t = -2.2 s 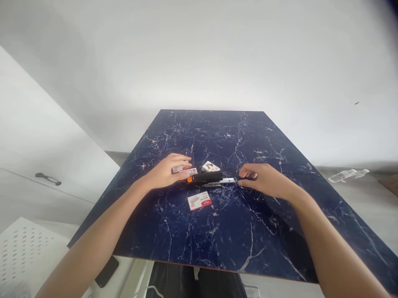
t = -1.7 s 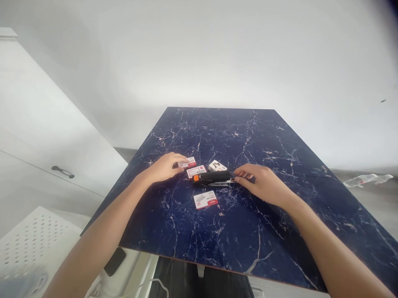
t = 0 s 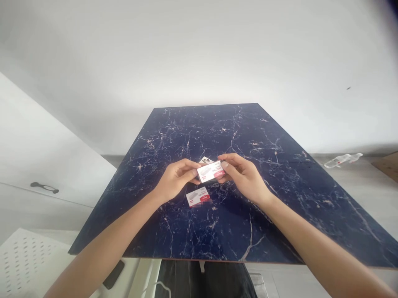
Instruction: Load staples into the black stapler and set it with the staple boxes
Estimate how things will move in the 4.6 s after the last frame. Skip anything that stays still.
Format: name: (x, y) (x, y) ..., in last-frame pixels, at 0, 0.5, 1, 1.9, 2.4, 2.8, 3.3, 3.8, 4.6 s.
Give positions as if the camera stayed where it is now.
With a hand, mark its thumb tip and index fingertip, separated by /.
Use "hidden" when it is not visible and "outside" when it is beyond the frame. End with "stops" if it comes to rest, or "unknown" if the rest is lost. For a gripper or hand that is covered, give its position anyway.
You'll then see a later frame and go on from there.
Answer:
red and white staple box: (210, 171) (196, 167) (199, 175) (195, 169) (192, 163) (199, 166) (206, 175) (175, 159) (169, 162)
left hand: (199, 172)/(202, 171) (186, 163)/(183, 163) (188, 167)/(186, 161) (183, 160)/(183, 161) (185, 159)/(181, 161) (186, 163)/(185, 165) (193, 170)/(190, 174) (166, 156)/(167, 155) (194, 181)/(199, 168)
right hand: (221, 162)/(217, 161) (229, 164)/(222, 159) (212, 178)/(208, 178) (214, 179)/(213, 181) (224, 164)/(220, 165) (223, 165)/(221, 166) (220, 177)/(220, 176) (226, 170)/(227, 169) (229, 161)/(227, 160)

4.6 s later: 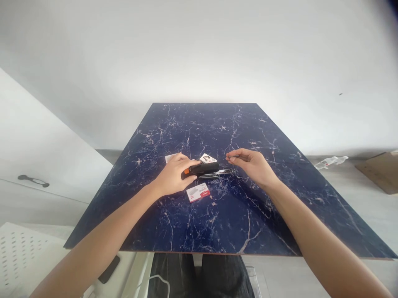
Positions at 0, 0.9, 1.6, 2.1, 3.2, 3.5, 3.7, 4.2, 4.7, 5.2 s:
black stapler with orange button: (202, 170) (205, 168) (202, 169) (201, 167) (205, 165) (207, 171) (207, 169) (206, 177) stops
red and white staple box: (170, 158) (170, 158) (170, 158) (170, 158) (176, 163) (188, 173) (186, 173) (199, 166) (192, 175) hidden
red and white staple box: (198, 193) (198, 193) (198, 193) (198, 193) (198, 193) (198, 193) (198, 193) (202, 199) (219, 179) (194, 179)
red and white staple box: (197, 163) (197, 163) (197, 163) (197, 163) (197, 163) (197, 163) (197, 163) (197, 163) (195, 178) (189, 190)
small white printed box: (208, 159) (208, 159) (208, 159) (208, 159) (208, 159) (215, 152) (212, 151) (213, 154) (213, 154) (206, 156)
silver strip of staples: (229, 160) (225, 168) (223, 172) hidden hidden hidden hidden hidden hidden hidden
left hand: (195, 176)/(200, 163) (194, 175)/(201, 163) (192, 180)/(197, 161) (195, 178)/(200, 162) (181, 166)/(188, 157) (190, 183)/(201, 166) (187, 181)/(199, 167) (197, 177)/(210, 164) (193, 188)/(199, 163) (190, 197)/(200, 162)
right hand: (230, 157)/(228, 156) (224, 172)/(220, 169) (229, 174)/(228, 162) (220, 184)/(218, 150) (221, 169)/(222, 149) (218, 175)/(219, 150) (228, 165)/(220, 149) (213, 188)/(221, 185) (214, 191)/(220, 177) (203, 146)/(211, 148)

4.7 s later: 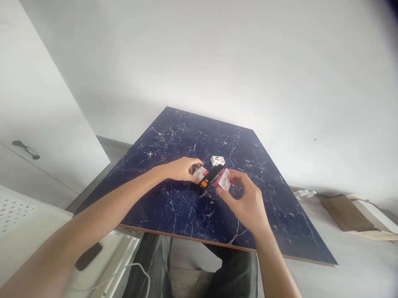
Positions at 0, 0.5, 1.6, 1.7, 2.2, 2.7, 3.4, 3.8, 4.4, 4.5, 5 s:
black stapler with orange button: (211, 177) (211, 177) (211, 177) (211, 177) (212, 175) (212, 175) (213, 175) (244, 171) (292, 170) (288, 172) (288, 172)
red and white staple box: (224, 180) (199, 179) (197, 173) (197, 175) (201, 175) (200, 175) (201, 177) (231, 174) (277, 171) stops
red and white staple box: (203, 176) (196, 185) (196, 182) (196, 184) (197, 185) (198, 185) (198, 186) (229, 183) (274, 177) stops
small white printed box: (218, 161) (214, 161) (198, 160) (198, 162) (206, 164) (204, 164) (205, 166) (232, 165) (272, 163) stops
left hand: (199, 184)/(205, 166) (196, 191)/(207, 165) (193, 187)/(200, 157) (194, 175)/(195, 154) (198, 181)/(203, 159) (198, 188)/(206, 163) (198, 187)/(203, 158) (232, 187)/(232, 160) (273, 179)/(270, 160) (260, 174)/(260, 161) (211, 175)/(214, 168)
right hand: (221, 186)/(226, 177) (214, 152)/(218, 155) (200, 161)/(196, 154) (203, 156)/(201, 146) (211, 175)/(224, 159) (212, 174)/(217, 163) (212, 174)/(216, 164) (236, 176)/(239, 168) (289, 169)/(293, 166) (303, 172)/(303, 170) (214, 169)/(207, 163)

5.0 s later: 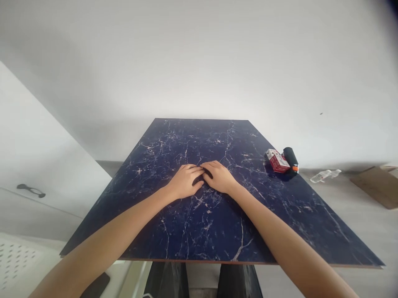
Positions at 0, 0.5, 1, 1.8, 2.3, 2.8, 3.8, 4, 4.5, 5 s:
black stapler with orange button: (291, 161) (291, 161) (291, 161) (291, 161) (282, 156) (202, 153) (177, 154) stops
red and white staple box: (279, 161) (279, 161) (279, 161) (279, 161) (270, 159) (195, 157) (168, 154) (169, 153) (162, 153) (150, 155)
red and white staple box: (278, 168) (278, 168) (278, 168) (272, 167) (268, 167) (194, 167) (164, 160) stops
small white printed box: (272, 154) (272, 154) (272, 154) (268, 153) (266, 152) (195, 149) (177, 148) stops
left hand: (204, 182)/(207, 172) (204, 180)/(207, 172) (205, 180)/(206, 167) (192, 171)/(198, 164) (164, 158)/(170, 156) (166, 162)/(169, 157) (169, 161)/(165, 155) (167, 161)/(164, 154) (159, 154)/(160, 152) (147, 155)/(148, 149)
right hand: (207, 174)/(199, 168) (207, 177)/(201, 170) (207, 177)/(202, 164) (253, 153)/(250, 146) (281, 157)/(280, 158) (200, 155)/(206, 151) (189, 145)/(185, 147) (193, 148)/(190, 145) (200, 151)/(192, 151) (198, 149)/(194, 147)

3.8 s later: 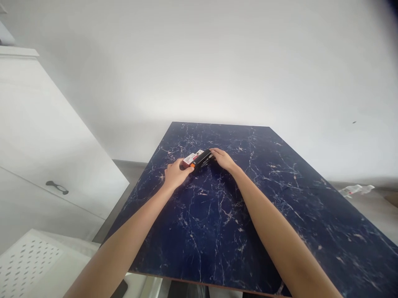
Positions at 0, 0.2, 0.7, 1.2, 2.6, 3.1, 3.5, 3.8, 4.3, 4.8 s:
black stapler with orange button: (201, 161) (202, 161) (204, 161) (203, 161) (208, 167) (208, 167) (208, 167) (208, 167) (208, 167) (203, 162)
red and white staple box: (190, 159) (190, 157) (185, 158) (173, 160) (186, 156) (190, 158) (184, 155) (183, 155) (184, 153) (177, 161)
left hand: (192, 167)/(187, 160) (191, 167)/(186, 159) (182, 160)/(182, 156) (170, 159)/(170, 153) (181, 159)/(183, 150) (183, 158)/(186, 153) (179, 155)/(178, 151) (179, 156)/(178, 152) (180, 155)/(179, 150) (174, 160)/(175, 159)
right hand: (212, 150)/(207, 152) (215, 154)/(211, 151) (224, 158)/(214, 157) (222, 155)/(216, 153) (196, 149)/(196, 147) (201, 144)/(201, 141) (195, 147)/(196, 145) (192, 147)/(190, 147) (192, 150)/(188, 146) (210, 147)/(214, 141)

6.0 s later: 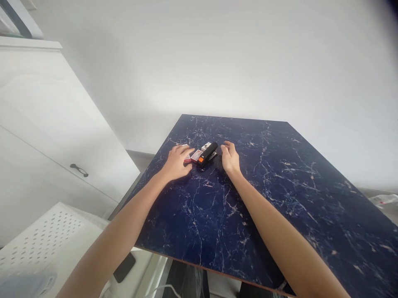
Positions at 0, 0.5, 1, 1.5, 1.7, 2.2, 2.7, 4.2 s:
black stapler with orange button: (208, 155) (208, 155) (206, 155) (204, 158) (206, 157) (206, 155) (223, 170) (249, 183)
red and white staple box: (196, 155) (196, 155) (195, 156) (194, 160) (193, 162) hidden hidden (223, 168)
red and white staple box: (188, 160) (181, 148) (183, 150) (191, 162) (191, 147) (210, 170) (228, 186) (271, 216)
small white printed box: (206, 147) (206, 147) (204, 146) (199, 149) (200, 148) (199, 150) (220, 162) (249, 175)
left hand: (190, 165)/(195, 150) (196, 154)/(198, 150) (183, 153)/(188, 145) (193, 169)/(197, 156) (196, 157)/(197, 143) (204, 163)/(200, 148) (221, 184)/(223, 169) (221, 174)/(225, 161)
right hand: (224, 145)/(224, 142) (220, 145)/(217, 145) (215, 140)/(212, 138) (208, 144)/(208, 144) (212, 146)/(210, 144) (215, 152)/(212, 142) (229, 172)/(223, 156) (258, 195)/(252, 165)

